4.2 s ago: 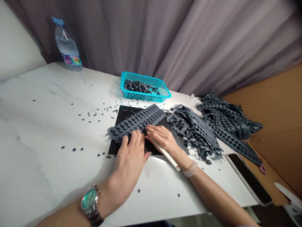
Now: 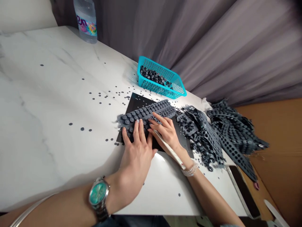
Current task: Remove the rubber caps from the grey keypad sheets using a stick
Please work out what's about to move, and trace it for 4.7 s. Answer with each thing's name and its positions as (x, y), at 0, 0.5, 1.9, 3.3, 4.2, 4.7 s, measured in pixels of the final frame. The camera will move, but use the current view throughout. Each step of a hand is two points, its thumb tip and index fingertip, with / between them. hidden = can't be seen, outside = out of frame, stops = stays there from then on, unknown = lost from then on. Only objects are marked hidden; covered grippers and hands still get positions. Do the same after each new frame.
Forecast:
white stick: (169, 149) (164, 144) (166, 155) (166, 159) (167, 154) (175, 138)
right hand: (151, 130)/(149, 128) (158, 123)/(154, 123) (156, 131)/(152, 130) (153, 135)/(148, 135) (148, 133)/(146, 132) (161, 119)/(159, 119)

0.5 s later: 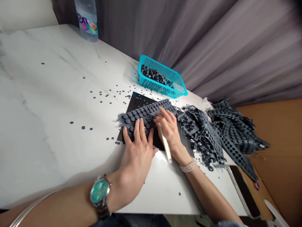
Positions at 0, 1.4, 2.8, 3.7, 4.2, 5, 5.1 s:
white stick: (165, 143) (166, 154) (167, 159) (167, 154) (176, 138) (164, 158) (160, 158)
left hand: (153, 146)/(152, 127) (151, 149)/(148, 130) (150, 149)/(147, 131) (151, 149)/(147, 131) (151, 151)/(149, 130) (147, 153)/(145, 133) (147, 153)/(145, 132)
right hand: (159, 122)/(154, 123) (157, 130)/(153, 130) (154, 134)/(149, 134) (149, 132)/(147, 131) (162, 119)/(160, 118) (145, 135)/(141, 135) (146, 132)/(142, 133)

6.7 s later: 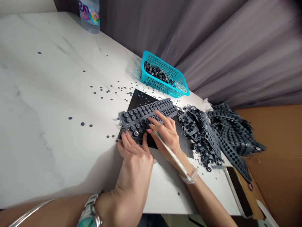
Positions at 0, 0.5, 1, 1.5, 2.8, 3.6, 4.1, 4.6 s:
white stick: (172, 154) (166, 163) (167, 147) (172, 168) (165, 165) (173, 152) (170, 171) (161, 169)
left hand: (145, 155)/(145, 132) (144, 155)/(140, 136) (146, 157)/(146, 134) (143, 158)/(142, 135) (143, 158)/(140, 137) (147, 159)/(142, 135) (146, 159)/(140, 139) (146, 159)/(141, 136)
right hand: (151, 130)/(150, 130) (142, 136)/(140, 137) (155, 122)/(151, 123) (146, 143)/(145, 143) (139, 140)/(137, 140) (149, 130)/(147, 129) (142, 146)/(140, 146) (144, 138)/(139, 140)

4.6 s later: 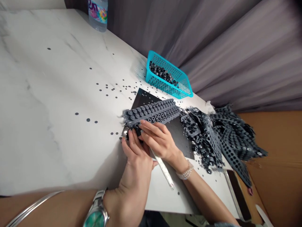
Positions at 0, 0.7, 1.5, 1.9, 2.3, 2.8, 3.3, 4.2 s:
grey rubber keypad sheet: (150, 115) (156, 115) hidden hidden (121, 121) (117, 123) (117, 124) (118, 125)
white stick: (163, 167) (203, 130) (212, 126) (202, 127) (189, 126) (181, 134) (176, 134) (178, 130)
left hand: (147, 157)/(143, 135) (156, 130)/(146, 127) unknown
right hand: (147, 136)/(142, 138) (187, 112)/(184, 116) (202, 113)/(195, 117) (188, 114)/(183, 116) (176, 114)/(173, 114) (169, 119)/(166, 117) (166, 118)/(163, 117) (172, 114)/(169, 112)

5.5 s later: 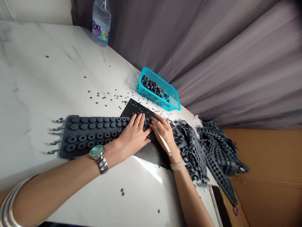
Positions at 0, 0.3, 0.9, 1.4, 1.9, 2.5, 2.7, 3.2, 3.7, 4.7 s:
white stick: (162, 139) (162, 140) (162, 141) (172, 136) (164, 139) (168, 133) (171, 143) (166, 145) (161, 148) (159, 142)
left hand: (149, 137)/(150, 127) (149, 138)/(150, 127) (148, 138)/(150, 127) (149, 138)/(151, 127) (148, 138)/(148, 128) (149, 137)/(151, 127) (149, 139)/(151, 126) (148, 139)/(147, 126) (148, 139)/(147, 127) (146, 140)/(143, 126)
right hand: (152, 126)/(150, 123) (153, 124)/(151, 123) (153, 125)/(150, 124) (161, 123)/(159, 122) (150, 126)/(148, 124) (159, 120)/(157, 119) (157, 126)/(155, 125) (152, 130)/(149, 128) (152, 128)/(149, 128) (147, 126)/(144, 125)

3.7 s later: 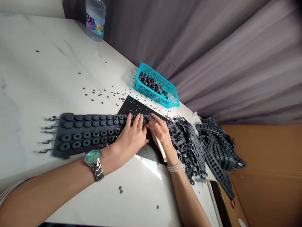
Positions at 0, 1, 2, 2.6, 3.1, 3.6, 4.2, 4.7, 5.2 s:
grey rubber keypad sheet: (101, 130) (102, 130) (101, 130) (102, 130) (103, 131) (102, 130) (102, 130) (110, 128) (109, 129)
white stick: (159, 145) (157, 139) (159, 145) (157, 138) (154, 140) (163, 143) (154, 145) (163, 140) (158, 141)
left hand: (146, 136)/(145, 124) (144, 138)/(141, 123) (143, 137)/(141, 123) (142, 138)/(140, 123) (142, 138)/(142, 123) (142, 139)/(141, 126) (142, 140)/(141, 124) (147, 144)/(146, 125) (146, 146)/(140, 126)
right hand: (151, 125)/(147, 125) (145, 123)/(142, 122) (147, 127)/(143, 126) (143, 123)/(140, 121) (142, 122)/(139, 121) (147, 128)/(144, 126) (147, 124)/(143, 123) (148, 123)/(146, 121) (143, 125)/(140, 123)

